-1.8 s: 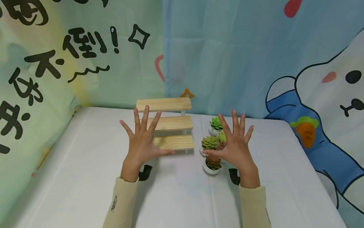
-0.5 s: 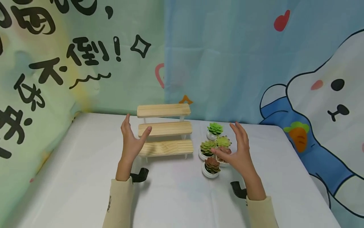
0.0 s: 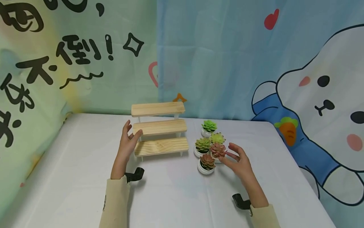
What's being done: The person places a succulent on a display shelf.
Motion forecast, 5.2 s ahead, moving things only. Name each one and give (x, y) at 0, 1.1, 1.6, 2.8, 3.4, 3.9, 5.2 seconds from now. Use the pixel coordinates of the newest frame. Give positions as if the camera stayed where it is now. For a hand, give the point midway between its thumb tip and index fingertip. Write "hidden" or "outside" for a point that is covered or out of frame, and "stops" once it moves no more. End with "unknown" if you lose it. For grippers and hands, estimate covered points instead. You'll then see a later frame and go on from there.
pink succulent in square white pot: (218, 153) (218, 153) (221, 156) (222, 143) (212, 133) (204, 127) (164, 107)
right hand: (233, 146) (230, 152) (233, 154) (235, 142) (227, 131) (217, 125) (181, 106)

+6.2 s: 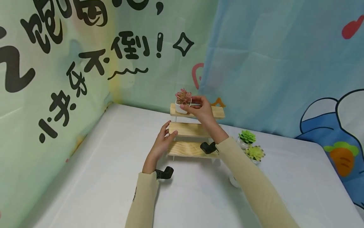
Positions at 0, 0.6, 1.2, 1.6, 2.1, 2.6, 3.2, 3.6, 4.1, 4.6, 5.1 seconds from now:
yellow-green succulent in round white pot: (254, 156) (254, 156) (254, 156) (254, 156) (254, 156) (254, 156) (254, 156) (260, 156) (260, 156) stops
right hand: (199, 102) (203, 103) (230, 109) (248, 117) (267, 130) (275, 143) (269, 151) (266, 153) stops

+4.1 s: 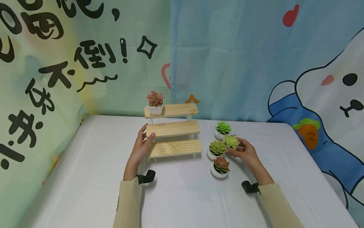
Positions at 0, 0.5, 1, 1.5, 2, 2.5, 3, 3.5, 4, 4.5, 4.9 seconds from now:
yellow-green succulent in round white pot: (231, 144) (231, 145) (233, 145) (239, 144) (242, 138) (245, 129) (240, 124) (226, 117) (216, 109) (201, 106) (189, 104)
right hand: (240, 142) (240, 142) (240, 142) (247, 141) (251, 136) (254, 127) (250, 122) (236, 115) (228, 107) (213, 104) (202, 102)

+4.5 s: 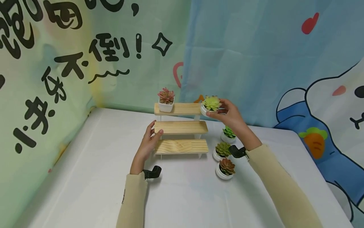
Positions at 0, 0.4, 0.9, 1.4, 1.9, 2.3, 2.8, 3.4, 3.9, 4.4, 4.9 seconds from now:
yellow-green succulent in round white pot: (211, 106) (199, 104) (188, 102) stops
right hand: (222, 106) (211, 103) (201, 101) (201, 102) (210, 104) (221, 106) (234, 113) (241, 124) (240, 131) stops

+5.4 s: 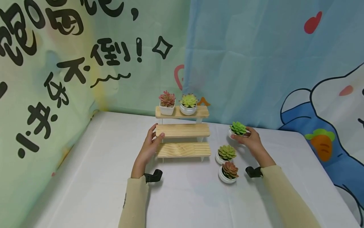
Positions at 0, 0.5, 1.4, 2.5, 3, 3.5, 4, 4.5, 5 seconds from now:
bright green succulent in round white pot: (237, 131) (238, 124) (209, 123) (174, 124) stops
right hand: (246, 129) (247, 123) (220, 121) (187, 123) (188, 123) (189, 123) (203, 127) (219, 133) (233, 146)

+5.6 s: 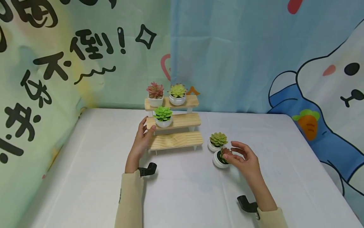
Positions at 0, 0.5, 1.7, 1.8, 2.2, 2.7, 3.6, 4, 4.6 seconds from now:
red-brown succulent in round white pot: (222, 158) (222, 158) (222, 159) (221, 158) (221, 161) (221, 161) (218, 146) (214, 139) (199, 129)
right hand: (236, 146) (239, 147) (231, 156) (232, 156) (231, 158) (231, 158) (229, 144) (224, 137) (211, 128)

